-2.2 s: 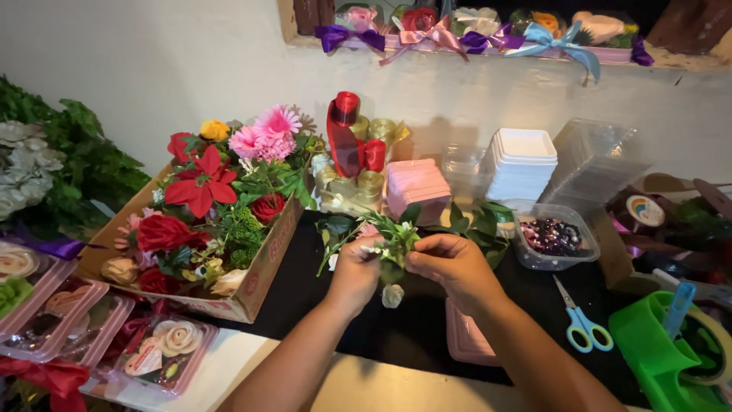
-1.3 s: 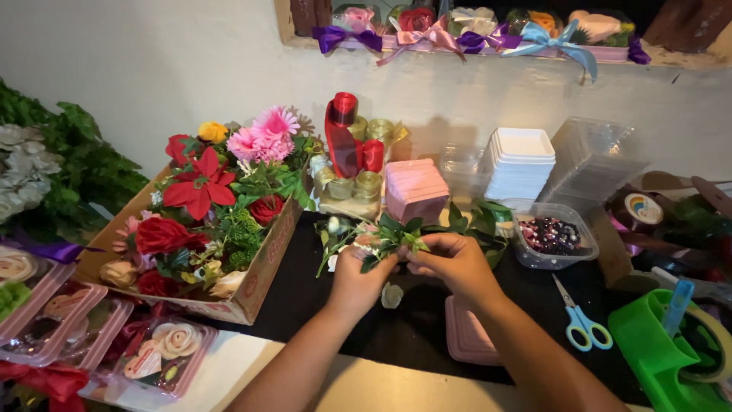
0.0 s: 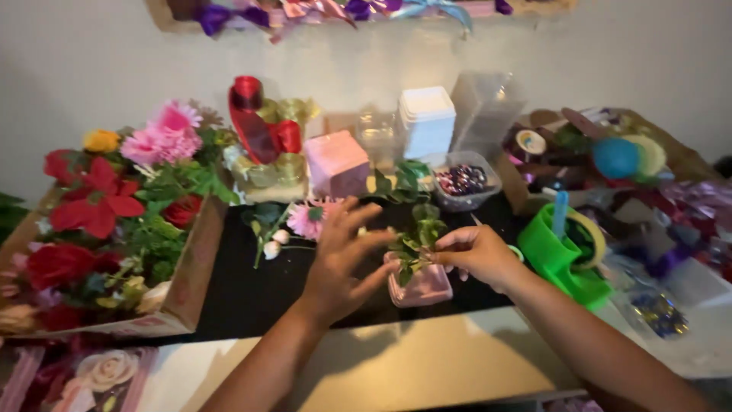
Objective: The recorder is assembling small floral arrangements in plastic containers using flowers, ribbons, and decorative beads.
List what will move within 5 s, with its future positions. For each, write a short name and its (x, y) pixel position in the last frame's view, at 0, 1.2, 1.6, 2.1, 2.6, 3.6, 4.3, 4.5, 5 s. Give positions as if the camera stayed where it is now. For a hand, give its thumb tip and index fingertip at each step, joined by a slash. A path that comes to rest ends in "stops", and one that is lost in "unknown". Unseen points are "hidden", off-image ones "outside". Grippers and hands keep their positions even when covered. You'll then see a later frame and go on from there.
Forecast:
green leafy sprig with white buds: (416, 244) (439, 277) (449, 277) (454, 280) (455, 280) (453, 279) (444, 279) (443, 277) hidden
piece of clear tape: hidden hidden hidden (637, 286) (633, 289) (654, 298) (495, 291) (464, 285) hidden
left hand: (390, 262)/(376, 221) (438, 291)/(443, 278) (446, 290)/(454, 274) (448, 288)/(452, 276) (448, 288)/(454, 276) (445, 288)/(452, 277) (432, 286)/(443, 275) (429, 285)/(444, 274) (430, 281)/(438, 271)
right hand: (435, 257)/(435, 253) (584, 271)/(586, 258) (625, 273)/(617, 278) (655, 279)/(644, 287) (656, 300)/(654, 317) (645, 315)/(659, 324) (512, 316)/(504, 300) (480, 300)/(470, 293) (452, 280)/(434, 273)

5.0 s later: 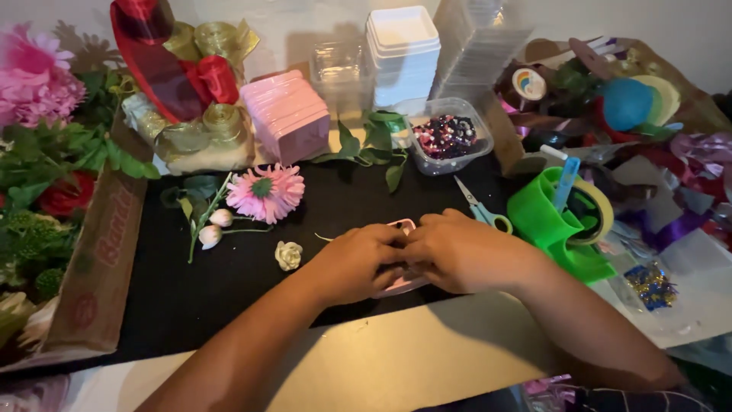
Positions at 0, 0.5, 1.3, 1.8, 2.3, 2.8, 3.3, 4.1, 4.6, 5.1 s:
green leafy sprig with white buds: hidden hidden hidden hidden (404, 271) (388, 262) (384, 262) (386, 260) (390, 255) (395, 260)
left hand: (397, 276)/(406, 264) (398, 279)/(400, 269) (401, 282)/(408, 265) (401, 282)/(404, 265) (403, 286)/(403, 265) (395, 279)/(398, 248) (327, 259)/(330, 244) (354, 249)/(347, 244) (364, 263)/(366, 250) (373, 260)/(371, 249)
right hand: (423, 278)/(401, 269) (419, 270)/(416, 272) (417, 264)/(422, 259) (409, 266)/(409, 247) (409, 238)/(415, 227) (434, 312)/(414, 294) (425, 303)/(415, 292) (423, 305)/(407, 289) (422, 302)/(409, 286) (397, 284)/(383, 253)

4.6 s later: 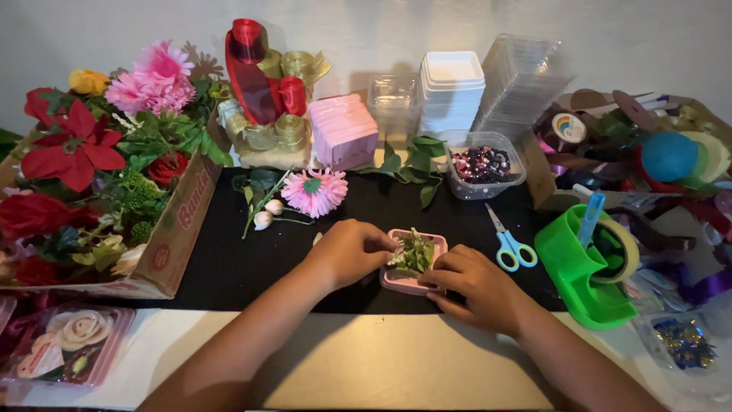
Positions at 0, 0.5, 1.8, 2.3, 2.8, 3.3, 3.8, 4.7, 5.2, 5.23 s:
green leafy sprig with white buds: (412, 254) (415, 259) (421, 255) (418, 256) (425, 257) (427, 255) (432, 258) stops
left hand: (388, 258)/(392, 249) (396, 256)/(396, 248) (402, 261)/(406, 250) (399, 264)/(400, 258) (404, 271)/(400, 258) (409, 275)/(404, 254) (415, 274)/(410, 251) stops
right hand: (434, 299)/(424, 282) (414, 279)/(405, 249) (420, 278)/(415, 260) (430, 288)/(419, 276) (465, 254)/(460, 233) (648, 262)/(668, 241) (644, 296)/(634, 296) (662, 320)/(656, 328) (658, 326)/(665, 321) (658, 326)/(666, 321)

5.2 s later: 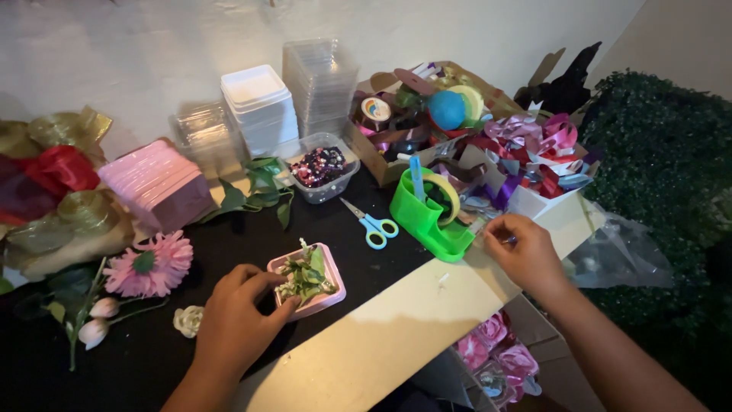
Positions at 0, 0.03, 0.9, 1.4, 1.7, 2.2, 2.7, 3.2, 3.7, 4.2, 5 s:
green leafy sprig with white buds: (304, 276) (304, 277) (301, 277) (293, 285) (292, 287) (289, 288) (288, 290) (284, 289) (287, 292) (288, 290) (298, 283)
piece of clear tape: (478, 225) (478, 225) (387, 241) hidden hidden hidden hidden hidden hidden hidden hidden
left hand: (293, 301)/(278, 282) (293, 302)/(278, 282) (292, 302)/(276, 283) (281, 302)/(264, 277) (283, 298)/(268, 279) (288, 300)/(270, 276) (289, 302)/(268, 265) (285, 300)/(270, 273) stops
right hand: (487, 237)/(490, 231) (488, 237)/(490, 231) (410, 261)/(396, 240) (288, 280)/(269, 279) (287, 275)/(280, 273) (290, 281)/(281, 276) (284, 281)/(273, 260) (274, 277)/(276, 254) (274, 279)/(287, 265) (288, 279)/(286, 273) (314, 270)/(285, 263)

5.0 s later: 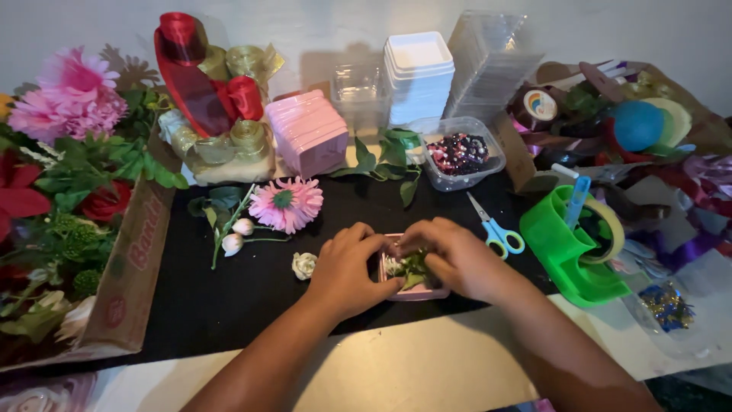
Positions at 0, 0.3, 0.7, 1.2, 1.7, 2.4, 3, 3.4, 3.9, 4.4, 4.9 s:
red rose head: (106, 200) (106, 200) (106, 200) (106, 200) (106, 200) (106, 200) (36, 179) (48, 158) (392, 243) (319, 218) (181, 300)
left hand: (398, 285)/(389, 248) (401, 283)/(389, 258) (393, 271)/(384, 257) (401, 323)/(384, 234) (194, 233)/(183, 220) (97, 206)/(96, 190) (47, 142)/(55, 160) (47, 119)/(56, 122) (385, 237)/(380, 206) (311, 214)/(314, 190) (277, 280)/(267, 248)
right hand: (432, 262)/(407, 245) (444, 243)/(430, 223) (444, 249)/(429, 233) (443, 235)/(430, 212) (427, 219)/(413, 199) (419, 223)/(414, 205) (421, 226)/(416, 206) (419, 235)/(414, 212) (447, 228)/(437, 214) (432, 325)/(415, 228) (437, 296)/(411, 225)

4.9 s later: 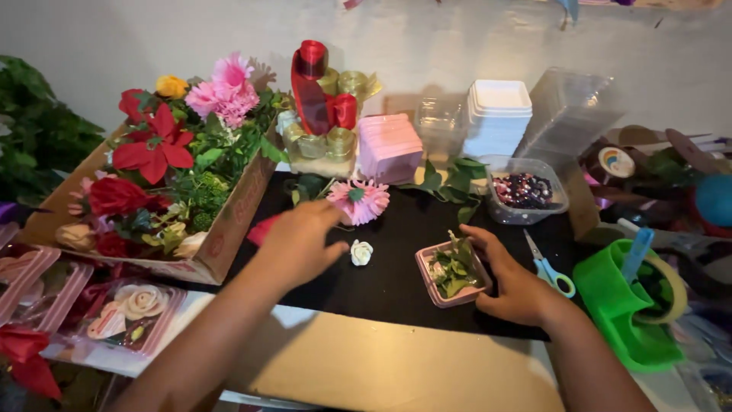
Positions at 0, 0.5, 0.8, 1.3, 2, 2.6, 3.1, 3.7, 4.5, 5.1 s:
small white rose: (361, 252) (406, 251) (460, 279) (457, 285) stops
dark red and pink bead bracelet: hidden hidden hidden hidden hidden (505, 190) (476, 216) (442, 256) (440, 262) (440, 266)
left hand: (342, 242)/(341, 215) (398, 246)/(397, 241) (459, 268)/(461, 263) (439, 266)/(442, 246) (423, 309)/(433, 227) (425, 285)/(430, 227) (428, 265)/(428, 227) (429, 260)/(427, 252) (432, 260)/(429, 255) (431, 319)/(446, 236)
right hand: (475, 298)/(464, 229) (463, 306)/(465, 226) (463, 305)/(464, 227) (463, 306)/(466, 225) (487, 258)/(493, 222) (503, 174)/(514, 174) (502, 214)/(500, 207) (464, 251)/(464, 247) (467, 248)/(468, 244) outside

